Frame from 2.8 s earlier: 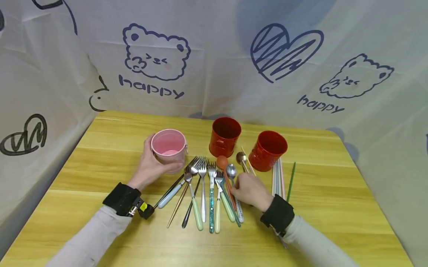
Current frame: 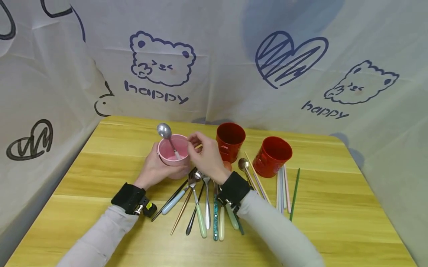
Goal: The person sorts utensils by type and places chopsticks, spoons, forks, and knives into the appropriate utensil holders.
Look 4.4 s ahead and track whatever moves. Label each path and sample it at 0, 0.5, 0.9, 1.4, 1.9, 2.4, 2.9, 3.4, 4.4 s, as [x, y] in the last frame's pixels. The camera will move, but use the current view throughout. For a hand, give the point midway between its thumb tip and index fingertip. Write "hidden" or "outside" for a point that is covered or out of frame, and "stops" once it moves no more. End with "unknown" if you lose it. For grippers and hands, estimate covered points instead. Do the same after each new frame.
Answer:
gold spoon with dark green handle: [247, 175] [248, 176] [248, 176] [249, 183] [248, 190] [250, 194] [240, 192] [216, 160] [175, 137]
right hand: [188, 142] [222, 165] [244, 177] [243, 179] [243, 185] [244, 191] [233, 188] [210, 157] [174, 137]

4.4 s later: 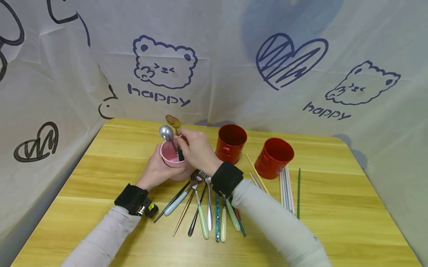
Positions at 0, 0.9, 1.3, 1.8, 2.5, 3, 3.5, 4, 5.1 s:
gold spoon with dark green handle: [177, 139] [160, 150] stops
orange spoon: [238, 214] [238, 214] [238, 214] [234, 192] [236, 191] [240, 194] [237, 191] [216, 174] [181, 131]
right hand: [176, 138] [212, 159] [225, 177] [230, 185] [232, 188] [234, 192] [233, 190] [213, 174] [181, 133]

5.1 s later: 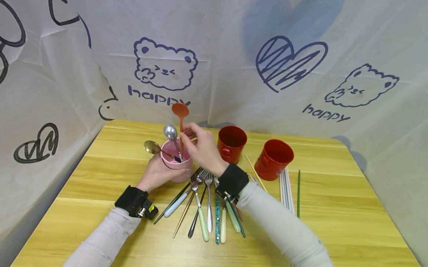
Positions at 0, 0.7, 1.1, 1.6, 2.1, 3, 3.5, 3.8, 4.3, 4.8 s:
orange spoon: [181, 132] [165, 151] stops
pink spoon: [237, 201] [237, 201] [237, 201] [237, 201] [235, 192] [235, 181] [241, 190] [244, 195] [241, 196] [228, 189]
right hand: [181, 134] [196, 155] [208, 168] [225, 181] [230, 190] [232, 181] [235, 186] [236, 189] [232, 186] [221, 180]

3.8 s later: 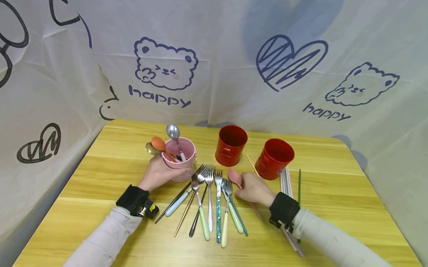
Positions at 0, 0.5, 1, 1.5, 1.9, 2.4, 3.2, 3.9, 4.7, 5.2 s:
pink spoon: [245, 194] [241, 195] [228, 188] [213, 173] [199, 148] [193, 128] [183, 136] [179, 144] stops
right hand: [237, 188] [232, 185] [221, 179] [208, 162] [196, 142] [192, 123] [181, 136] [190, 144] [220, 169] [229, 189]

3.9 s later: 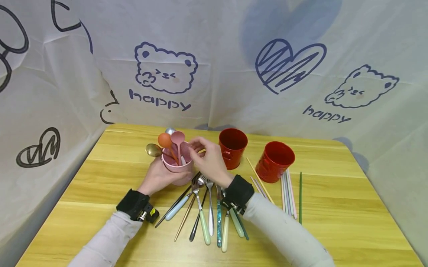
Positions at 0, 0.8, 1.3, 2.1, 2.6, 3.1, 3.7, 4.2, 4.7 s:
teal spoon: [241, 223] [241, 223] [241, 223] [243, 210] [250, 208] [250, 201] [236, 181] [223, 153] [208, 128]
right hand: [190, 147] [221, 172] [229, 192] [235, 200] [241, 202] [242, 195] [232, 176] [220, 149] [206, 129]

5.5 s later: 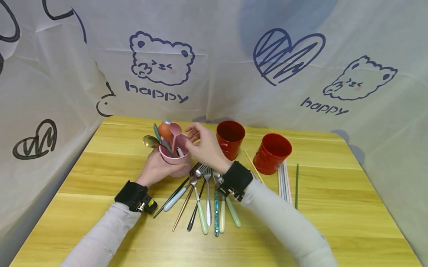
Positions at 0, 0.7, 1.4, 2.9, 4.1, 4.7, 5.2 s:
red metal cup: [230, 139] [230, 139] [230, 139] [230, 140] [235, 148] stops
fork with pale green handle: [199, 202] [199, 202] [199, 202] [199, 202] [198, 203] [197, 190] [201, 159]
left hand: [182, 151] [183, 152] [182, 150] [196, 188] [200, 194] [200, 182] [205, 153]
right hand: [187, 136] [209, 155] [225, 161] [226, 132] [232, 141] stops

